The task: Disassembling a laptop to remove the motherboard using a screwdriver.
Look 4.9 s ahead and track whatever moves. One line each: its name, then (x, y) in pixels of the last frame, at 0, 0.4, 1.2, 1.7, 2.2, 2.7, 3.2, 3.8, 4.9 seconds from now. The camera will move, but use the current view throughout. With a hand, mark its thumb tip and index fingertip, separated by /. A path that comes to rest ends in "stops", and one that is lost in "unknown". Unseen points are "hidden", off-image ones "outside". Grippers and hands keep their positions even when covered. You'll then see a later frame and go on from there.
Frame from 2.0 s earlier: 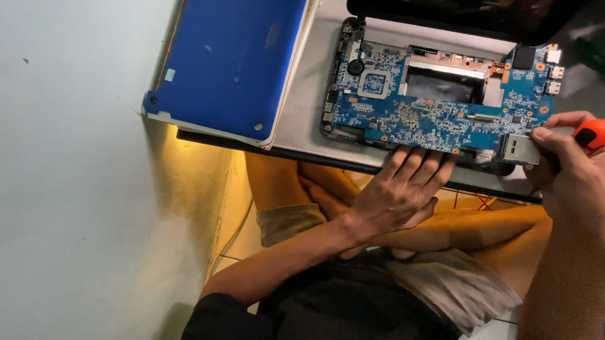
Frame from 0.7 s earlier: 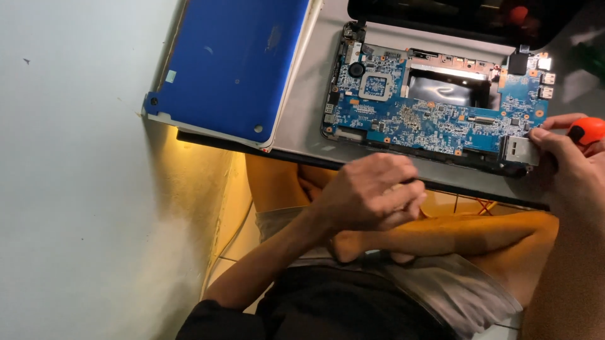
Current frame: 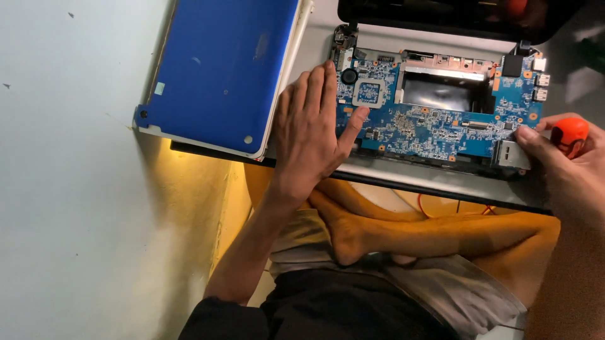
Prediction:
blue laptop motherboard: (439, 123) (452, 114) (452, 117) (457, 115) (442, 124) (437, 120) stops
orange and black screwdriver: (569, 135) (557, 175) hidden hidden (573, 156) (510, 142) (422, 96) (423, 55) (564, 160)
left hand: (363, 109)/(328, 65) (388, 158)/(326, 67) (384, 157)/(326, 69) (387, 168)/(328, 67) (395, 163)/(339, 65) (395, 163)/(336, 65) (390, 152)/(333, 65) (344, 58)/(338, 59) (349, 58)/(347, 61)
right hand: (523, 134)/(536, 130) (569, 109)/(569, 100) (564, 107)/(563, 92) (588, 114)/(582, 99) (531, 146)/(540, 122) (476, 132)/(490, 108) (390, 99)/(402, 66) (409, 63)/(407, 41) (508, 168)/(566, 112)

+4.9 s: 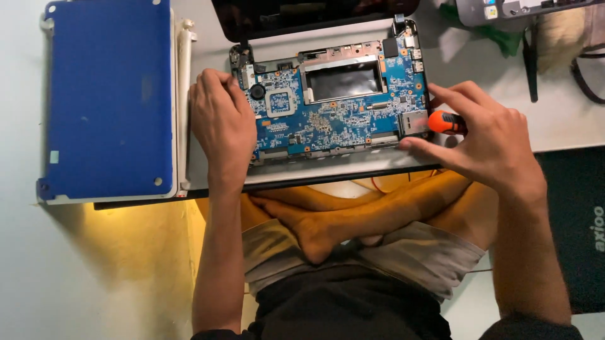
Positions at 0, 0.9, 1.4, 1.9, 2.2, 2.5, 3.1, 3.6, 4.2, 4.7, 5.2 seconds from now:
blue laptop motherboard: (336, 113) (345, 113) (342, 113) (350, 111) (346, 115) (322, 119) stops
orange and black screwdriver: (448, 123) (440, 122) (435, 125) (465, 118) (456, 101) (398, 96) (228, 82) (255, 83) (227, 114) (235, 115) (248, 106)
left hand: (231, 82)/(230, 86) (231, 82)/(231, 86) (231, 87)/(231, 89) (231, 85)/(230, 89) (233, 113)/(226, 90) (265, 152)/(221, 121) (255, 146)/(241, 134) (256, 143)/(233, 131) stops
right hand: (408, 143)/(437, 79) (425, 140)/(421, 102) (417, 140)/(424, 87) (434, 126)/(440, 99) (430, 115)/(437, 112) (465, 108)/(455, 87) (229, 79)/(222, 55) (233, 77)/(273, 66) (219, 96)/(263, 88) (228, 101)/(242, 98) (248, 98)/(270, 93)

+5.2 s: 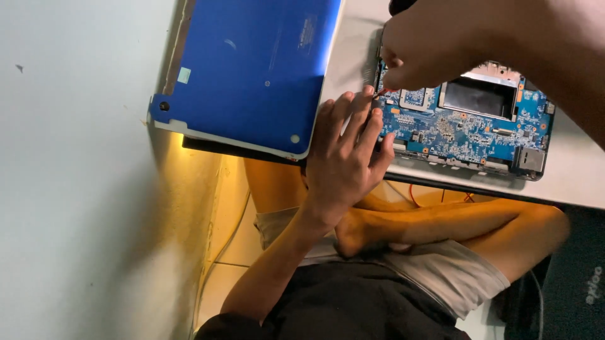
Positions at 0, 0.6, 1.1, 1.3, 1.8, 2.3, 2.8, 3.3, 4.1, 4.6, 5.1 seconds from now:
orange and black screwdriver: (388, 89) (406, 58) (429, 65) (419, 87) (425, 75) (412, 67) (419, 69) (425, 72) (426, 61) (536, 96) outside
left hand: (388, 132)/(378, 110) (384, 132)/(373, 109) (394, 134)/(386, 107) (403, 129)/(392, 87) (380, 120)/(387, 77) (375, 108)/(383, 72) (378, 112)/(380, 79) (375, 111)/(382, 92) (372, 108)/(382, 94) (402, 123)/(400, 114) (602, 113)/outside
right hand: (397, 81)/(419, 85) (390, 66)/(392, 34) (399, 59)/(413, 36) (370, 86)/(415, 66) (388, 85)/(407, 47) (390, 85)/(392, 35) (364, 84)/(410, 40) (391, 62)/(414, 47) (389, 66)/(410, 39) (461, 99)/(490, 76) (598, 162)/outside

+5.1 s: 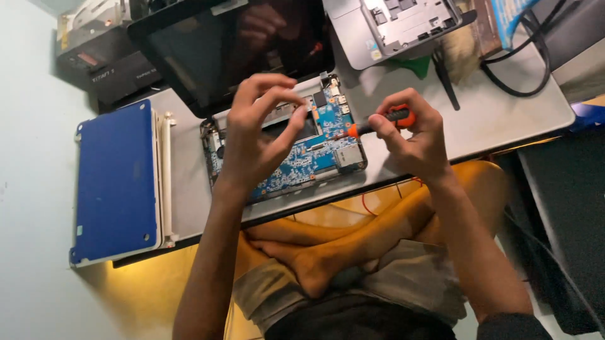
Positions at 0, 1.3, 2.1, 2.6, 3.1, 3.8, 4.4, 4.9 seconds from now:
blue laptop motherboard: (295, 153) (295, 153) (296, 144) (302, 138) (295, 144) (297, 139) stops
orange and black screwdriver: (382, 123) (402, 122) (373, 118) stops
left hand: (304, 109)/(303, 106) (225, 159)/(210, 137) (233, 184)/(204, 139) (273, 196)/(213, 136) (275, 195)/(207, 139) (272, 197)/(200, 140) (271, 198)/(197, 142) (266, 186)/(211, 139)
right hand: (373, 121)/(380, 115) (396, 119)/(406, 115) (381, 143)/(362, 124) (389, 138)/(366, 113) (351, 123)/(349, 92) (360, 108)/(353, 89) (365, 113)/(357, 75) (363, 120)/(358, 89)

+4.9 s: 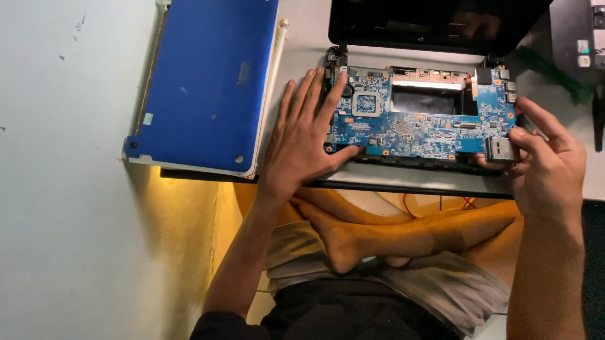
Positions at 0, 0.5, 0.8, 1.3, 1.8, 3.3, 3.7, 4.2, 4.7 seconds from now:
blue laptop motherboard: (422, 124) (419, 124) (405, 126) (408, 124) (413, 119) (403, 14) (427, 13) (439, 15) (439, 14)
left hand: (361, 153)/(342, 78) (351, 148)/(357, 92) (354, 147)/(353, 87) (356, 151)/(327, 73) (362, 150)/(316, 68) (365, 143)/(323, 67) (332, 84)/(324, 48) (350, 18)/(347, 16) (348, 17)/(349, 16)
right hand: (519, 132)/(522, 99) (482, 132)/(508, 106) (378, 158)/(396, 106) (390, 166)/(401, 110) (387, 159)/(402, 103) outside/(438, 10) (353, 72)/(356, 62) (355, 74)/(349, 63) (358, 67)/(350, 60)

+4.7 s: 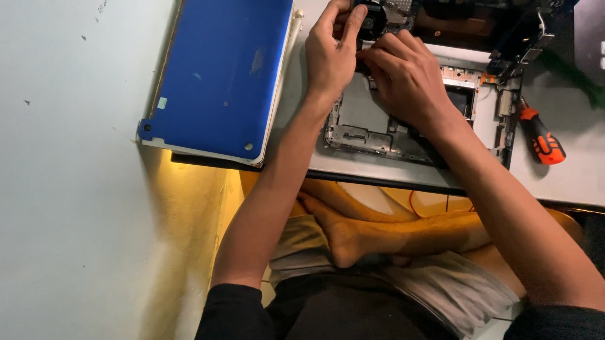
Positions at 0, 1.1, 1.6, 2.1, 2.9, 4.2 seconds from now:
blue laptop motherboard: (454, 11) outside (474, 12) (466, 14) (461, 21) outside
left hand: (362, 12)/(363, 12) (356, 9)/(366, 9) (358, 14)/(366, 18) (398, 38)/(388, 8) (396, 32)/(394, 17) (355, 12)/outside
right hand: (370, 63)/(362, 56) outside (579, 39)/outside (585, 29)/outside (536, 62)/(541, 67) (590, 105)/outside

